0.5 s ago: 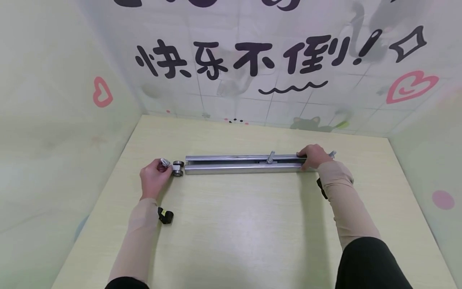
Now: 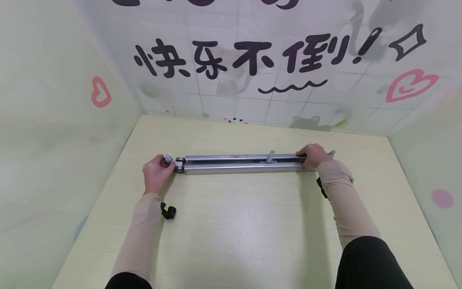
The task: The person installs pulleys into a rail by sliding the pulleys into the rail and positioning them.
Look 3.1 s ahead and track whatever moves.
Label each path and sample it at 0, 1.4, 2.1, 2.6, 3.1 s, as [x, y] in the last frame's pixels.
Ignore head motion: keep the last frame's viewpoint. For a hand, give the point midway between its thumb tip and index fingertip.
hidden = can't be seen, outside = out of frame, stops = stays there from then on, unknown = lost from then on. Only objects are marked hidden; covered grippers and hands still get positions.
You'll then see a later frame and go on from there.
metal pulley with bolt: [175, 164] [184, 160] [190, 158] [199, 158] [204, 158]
left hand: [164, 161] [180, 159] [185, 157] [193, 157] [198, 157]

